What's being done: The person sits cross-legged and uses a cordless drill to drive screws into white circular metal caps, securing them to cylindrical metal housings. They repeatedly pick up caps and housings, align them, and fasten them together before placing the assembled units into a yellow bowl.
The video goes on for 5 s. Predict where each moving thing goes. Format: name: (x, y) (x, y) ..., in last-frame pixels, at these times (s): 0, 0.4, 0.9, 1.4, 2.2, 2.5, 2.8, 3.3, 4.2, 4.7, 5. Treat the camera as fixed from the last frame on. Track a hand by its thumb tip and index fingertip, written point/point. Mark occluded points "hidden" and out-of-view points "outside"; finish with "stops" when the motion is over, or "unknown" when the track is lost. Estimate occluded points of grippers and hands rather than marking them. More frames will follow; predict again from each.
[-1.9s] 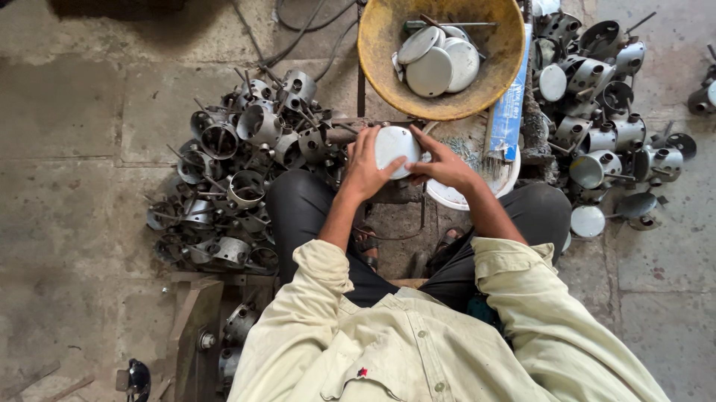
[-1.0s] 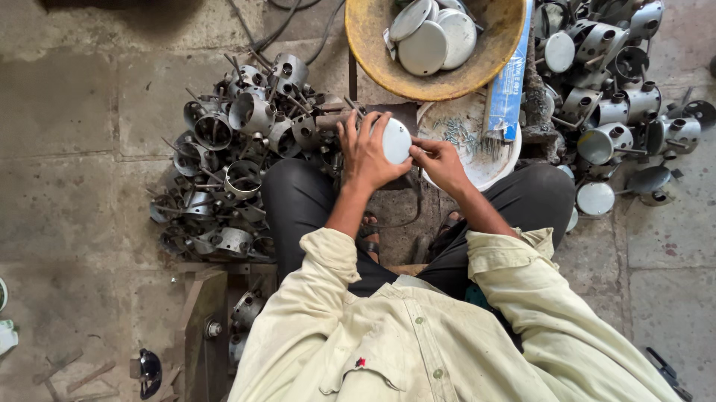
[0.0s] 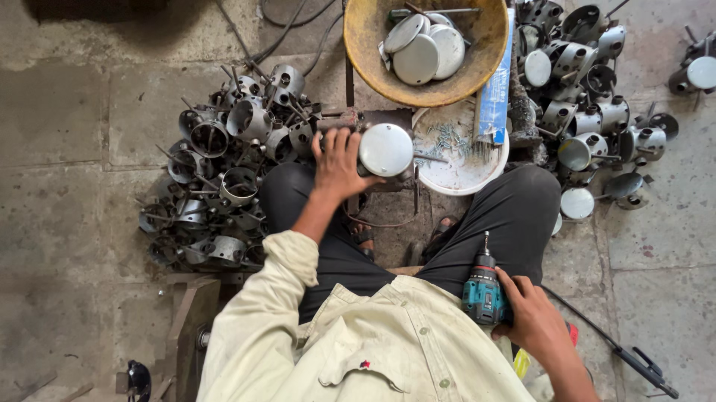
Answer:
white round metal cap: (386, 150) (388, 146) (394, 144) (393, 141) (394, 137) (391, 136) stops
cylindrical metal housing: (384, 176) (384, 173) (392, 171) stops
teal cordless drill: (484, 295) (513, 268) (455, 186) (451, 179) (441, 170) (411, 149) (408, 145) (406, 143) stops
left hand: (384, 181)/(356, 135) (393, 179)/(358, 142) (399, 172)/(393, 138) (399, 171)/(399, 159) (400, 170)/(399, 160) (397, 167)/(395, 162) (397, 167)/(393, 149) stops
right hand: (496, 336)/(495, 265) (502, 300)/(501, 269) (448, 213)/(452, 192) (448, 202)/(451, 184) (447, 193)/(447, 174) (438, 155)/(451, 142) (439, 144)/(447, 132) (442, 150)/(451, 133) (443, 146)/(446, 127) (439, 149)/(426, 128) (439, 147)/(434, 131)

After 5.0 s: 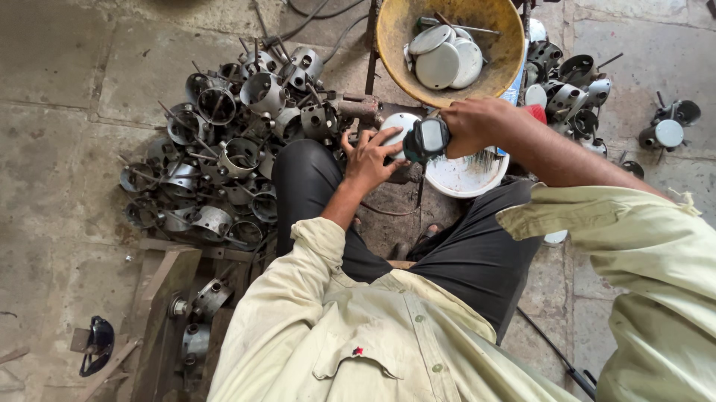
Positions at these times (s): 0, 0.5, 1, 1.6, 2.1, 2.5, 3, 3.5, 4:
teal cordless drill: (430, 138) (469, 107) (453, 115) (460, 117) (436, 83) (436, 88) (432, 87) (432, 86) (438, 90)
left hand: (403, 164)/(403, 150) (404, 171)/(404, 147) (411, 173)/(398, 121) (415, 176)/(402, 122) (409, 174)/(399, 119) stops
right hand: (455, 153)/(451, 138) (486, 136)/(478, 112) (454, 139)/(452, 114) (459, 140)/(459, 127) (458, 108)/(458, 105) (460, 110)/(454, 102) (460, 107)/(458, 105) (457, 108)/(455, 103) (457, 113)/(447, 101)

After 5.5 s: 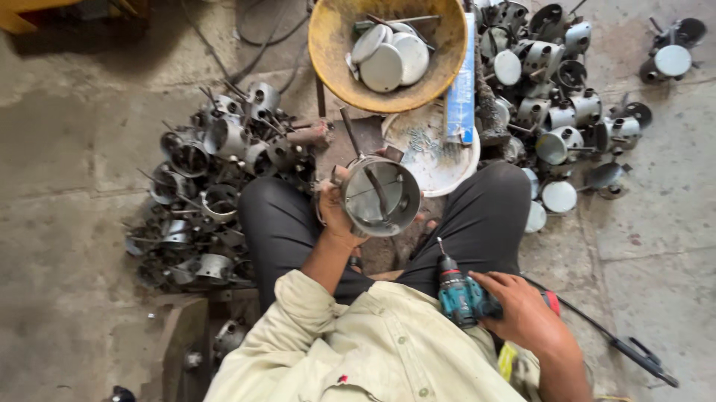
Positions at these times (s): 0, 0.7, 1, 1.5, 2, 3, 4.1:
cylindrical metal housing: (378, 195) (400, 212) (412, 211) (532, 140) (545, 132) (572, 116) (572, 116)
cylindrical metal housing: (222, 202) (222, 202) (222, 202) (222, 202) (222, 202) (184, 209) (354, 181)
left hand: (326, 183)/(385, 151) (373, 175)/(436, 160) (401, 181)/(452, 158) (381, 167)/(382, 146) (201, 209)/(194, 203) (190, 206)/(175, 200) (326, 163)/(315, 149)
right hand: (483, 321)/(467, 265) (463, 222)/(463, 195) (468, 228)/(471, 202) (555, 160)/(550, 163) (549, 131)/(537, 137) (483, 235)/(478, 224) (377, 200)/(378, 174)

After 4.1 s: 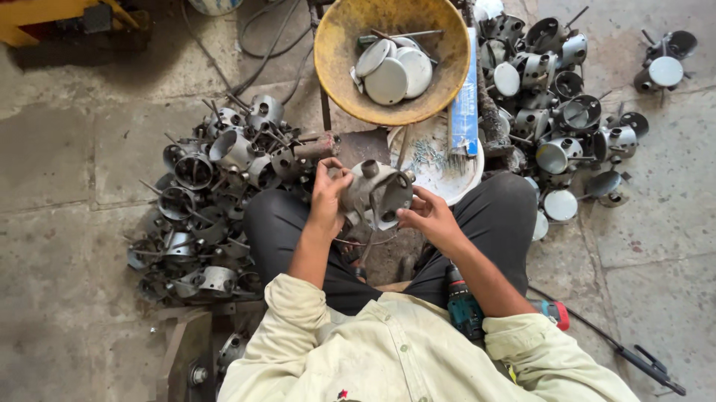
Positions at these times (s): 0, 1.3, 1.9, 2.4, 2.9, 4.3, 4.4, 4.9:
white round metal cap: (385, 82) (396, 90) (381, 87) (378, 165) (492, 218) (497, 235) (497, 239) (366, 186)
yellow striped cloth: (512, 374) (512, 374) (512, 374) (527, 305) (630, 245) (538, 241) (550, 240) (550, 305)
left hand: (348, 179)/(338, 166) (418, 95)/(372, 60) (410, 101)/(378, 48) (363, 145)/(392, 131) (483, 185)/(520, 199) (489, 218)/(510, 221) (502, 223)/(506, 225) (355, 185)/(342, 180)
right hand: (401, 213)/(399, 187) (528, 217)/(525, 193) (559, 289)/(555, 300) (575, 280)/(547, 271) (574, 268)/(570, 264) (487, 258)/(496, 226) (498, 249)/(515, 220) (535, 252)/(537, 234)

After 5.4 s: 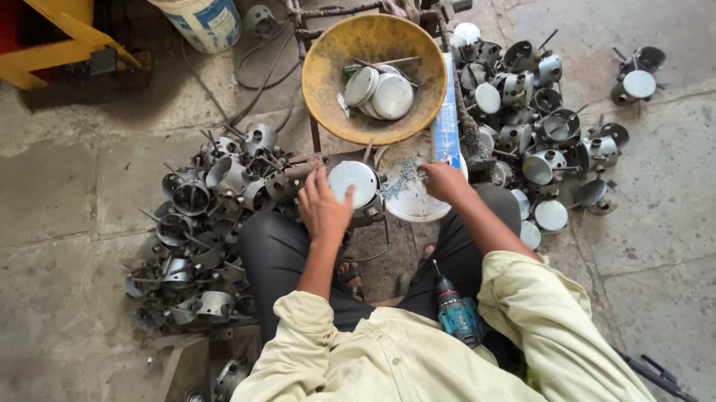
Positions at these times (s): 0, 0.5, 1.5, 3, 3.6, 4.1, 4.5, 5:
teal cordless drill: (459, 316) (459, 316) (459, 316) (465, 316) (479, 312) (576, 255) (514, 273) (448, 265)
cylindrical metal housing: (360, 203) (366, 199) (345, 196) (345, 196) (345, 196) (354, 198) stops
small metal screw: hidden (422, 171) (430, 236) (444, 245) (449, 228) (455, 213) (459, 198) (392, 204)
left hand: (354, 185)/(322, 163) (356, 209)/(374, 157) (433, 266)/(433, 267) (456, 294)/(453, 260) (473, 282)/(456, 244) (371, 199)/(332, 139) (355, 201)/(333, 143) (360, 216)/(346, 160)
right hand: (423, 181)/(418, 170) (420, 169)/(420, 167) (430, 235)/(433, 242) (448, 248)/(440, 252) (471, 322)/(474, 276) (510, 259)/(545, 228) (471, 282)/(485, 255) (425, 278)/(438, 241)

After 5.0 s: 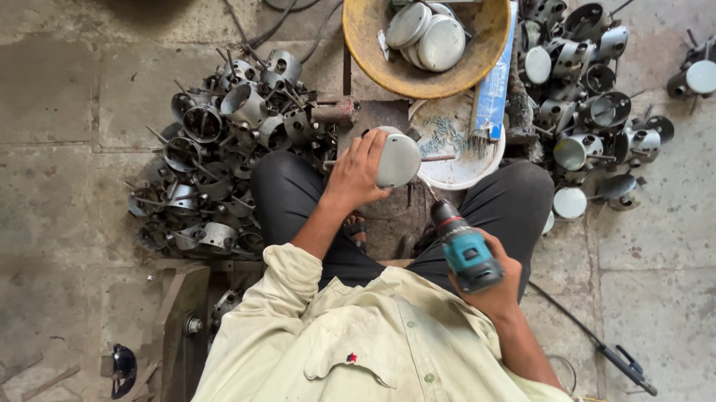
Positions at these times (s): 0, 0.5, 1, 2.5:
teal cordless drill: (469, 255) (442, 207) (438, 198) (396, 84)
white round metal cap: (395, 160) (395, 163) (397, 162) (385, 138)
small metal screw: (428, 185) (406, 154) (398, 148) hidden
left hand: (386, 191)/(383, 130) (387, 191)/(381, 135) (388, 192)/(382, 134) (389, 167)/(367, 118)
right hand: (451, 267)/(473, 232) (431, 225)/(447, 187) (429, 218)/(441, 176) (418, 109)/(415, 95)

